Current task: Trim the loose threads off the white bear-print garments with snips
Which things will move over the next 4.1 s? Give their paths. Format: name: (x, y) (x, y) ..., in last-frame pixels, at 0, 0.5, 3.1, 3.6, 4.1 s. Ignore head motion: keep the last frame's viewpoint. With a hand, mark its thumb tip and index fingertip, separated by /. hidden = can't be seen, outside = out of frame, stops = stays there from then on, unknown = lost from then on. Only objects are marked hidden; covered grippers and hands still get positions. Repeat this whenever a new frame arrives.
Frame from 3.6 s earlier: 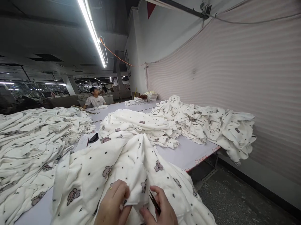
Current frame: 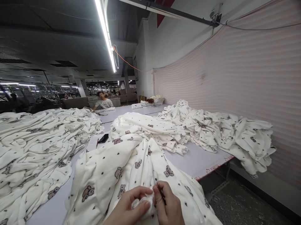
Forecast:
black thread snips: (162, 194) hidden hidden outside outside
white bear-print garment: (136, 180) (136, 179) (151, 185) (143, 194) (144, 193)
left hand: (149, 199)/(149, 192) (149, 194)/(148, 197) (155, 179)/(148, 183) outside (155, 222)/(159, 219)

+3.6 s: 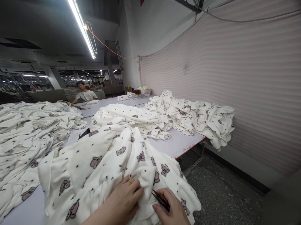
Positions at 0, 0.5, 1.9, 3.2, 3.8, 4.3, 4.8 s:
black thread snips: (161, 200) (159, 199) (152, 176) (158, 183) (149, 182) (154, 181) (168, 189)
white bear-print garment: (125, 176) (125, 175) (122, 168) (125, 167) (126, 168) (127, 166) (124, 171)
left hand: (134, 203)/(140, 198) (134, 195)/(138, 192) (142, 177)/(142, 180) (137, 168)/(134, 169) (144, 176)/(138, 181) (148, 178)/(143, 182) (109, 144)/(112, 146)
right hand: (157, 205)/(155, 197) (155, 202)/(150, 193) (146, 172)/(145, 177) (155, 183)/(150, 176) (146, 183)/(142, 175) (148, 181)/(144, 176) (166, 189)/(166, 189)

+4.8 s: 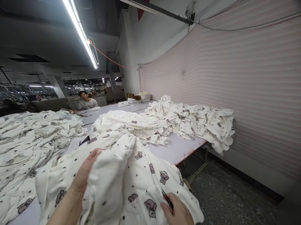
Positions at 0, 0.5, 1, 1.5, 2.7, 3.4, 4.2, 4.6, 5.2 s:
black thread snips: (167, 199) (184, 206) (169, 210) (169, 202) (157, 189) (158, 189) (165, 195) (149, 160) (133, 148)
white bear-print garment: (120, 180) (123, 186) (123, 186) (122, 180) (121, 175) (123, 175) (120, 189) (108, 189) (115, 181)
left hand: (105, 152)/(109, 154) (147, 192)/(150, 197) (137, 177)/(135, 182) (136, 195)/(142, 193) (139, 183)/(140, 186) (145, 189)/(147, 191) (95, 141)/(91, 149) (68, 132)/(57, 131) (102, 153)/(99, 147)
right hand: (164, 199)/(166, 199) (174, 203)/(171, 201) (159, 210)/(157, 211) (163, 195)/(162, 199) (149, 187)/(148, 183) (147, 187)/(146, 186) (159, 189)/(155, 188) (145, 157)/(143, 155) (132, 148)/(132, 146)

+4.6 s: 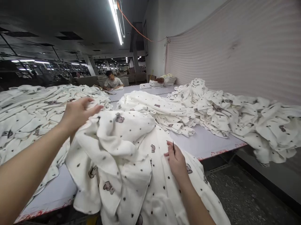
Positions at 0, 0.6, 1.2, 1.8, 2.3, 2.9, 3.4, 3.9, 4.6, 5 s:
black thread snips: (174, 148) (154, 130) (160, 149) (179, 201) (173, 196) (170, 197) (172, 194) (167, 184) (169, 189) (174, 178)
white bear-print garment: (132, 162) (136, 155) (127, 163) (138, 160) (134, 160) (133, 160) (133, 159) (132, 157) (133, 159) (135, 159)
left hand: (99, 103)/(91, 100) (126, 129)/(124, 123) (104, 140)/(107, 130) (148, 197)/(155, 188) (149, 188)/(153, 189) (147, 188)/(153, 192) (146, 185)/(151, 190) (156, 179)/(159, 175) (155, 179)/(158, 172) (160, 181)/(163, 176)
right hand: (170, 144)/(166, 141) (153, 130)/(153, 129) (156, 145)/(153, 146) (173, 197)/(171, 193) (164, 193)/(163, 185) (167, 197)/(162, 189) (166, 195)/(164, 186) (163, 183)/(161, 174) (161, 182)/(158, 179) (167, 175)/(166, 181)

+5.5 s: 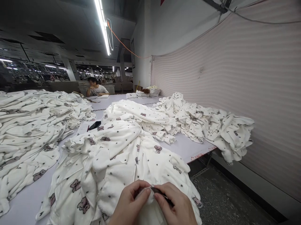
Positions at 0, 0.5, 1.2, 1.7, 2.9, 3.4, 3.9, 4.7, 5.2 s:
black thread snips: (161, 194) (163, 188) (183, 188) (193, 180) (184, 191) (184, 189) (180, 188) (180, 188) (195, 196)
white bear-print garment: (123, 172) (126, 172) (132, 173) (143, 169) (135, 173) (135, 167) (136, 168) (137, 169) (143, 171)
left hand: (151, 188)/(152, 190) (154, 185)/(153, 189) (165, 184)/(166, 177) (147, 157)/(144, 162) (172, 183)/(172, 187) (170, 177)/(167, 181) (174, 180)/(170, 184) (177, 184)/(174, 189) (140, 144)/(138, 144)
right hand: (158, 195)/(153, 189) (156, 188)/(154, 194) (175, 183)/(174, 185) (190, 180)/(187, 166) (175, 185)/(171, 184) (176, 186)/(174, 180) (176, 186)/(172, 179) (180, 186)/(171, 187) (192, 194)/(192, 193)

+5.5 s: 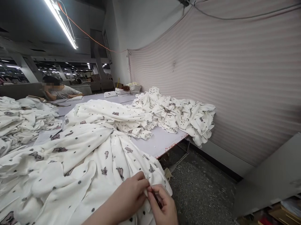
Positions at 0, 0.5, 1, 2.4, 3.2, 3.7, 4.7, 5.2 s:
black thread snips: (157, 199) (159, 208) (158, 203) (140, 188) (143, 182) (153, 185) (151, 200) (142, 203)
white bear-print garment: (94, 180) (95, 188) (86, 186) (79, 183) (77, 186) (79, 187) (82, 190) (75, 191)
left hand: (143, 193)/(148, 195) (120, 189)/(115, 195) (124, 198)/(126, 204) (125, 183)/(126, 192) (114, 180)/(116, 182) unknown
right hand: (153, 191)/(150, 192) (154, 205)/(149, 200) (151, 204)/(149, 190) (134, 185)/(131, 183) (138, 182)/(138, 179) (149, 182)/(149, 183) (142, 192)/(142, 197) (134, 207)/(131, 198)

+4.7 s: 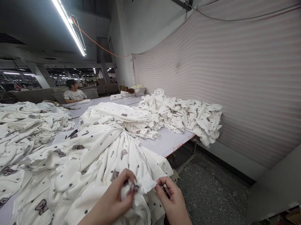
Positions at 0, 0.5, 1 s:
black thread snips: (165, 190) (157, 192) (154, 191)
right hand: (156, 183)/(156, 187) (151, 195)/(147, 187) (147, 191)/(142, 188)

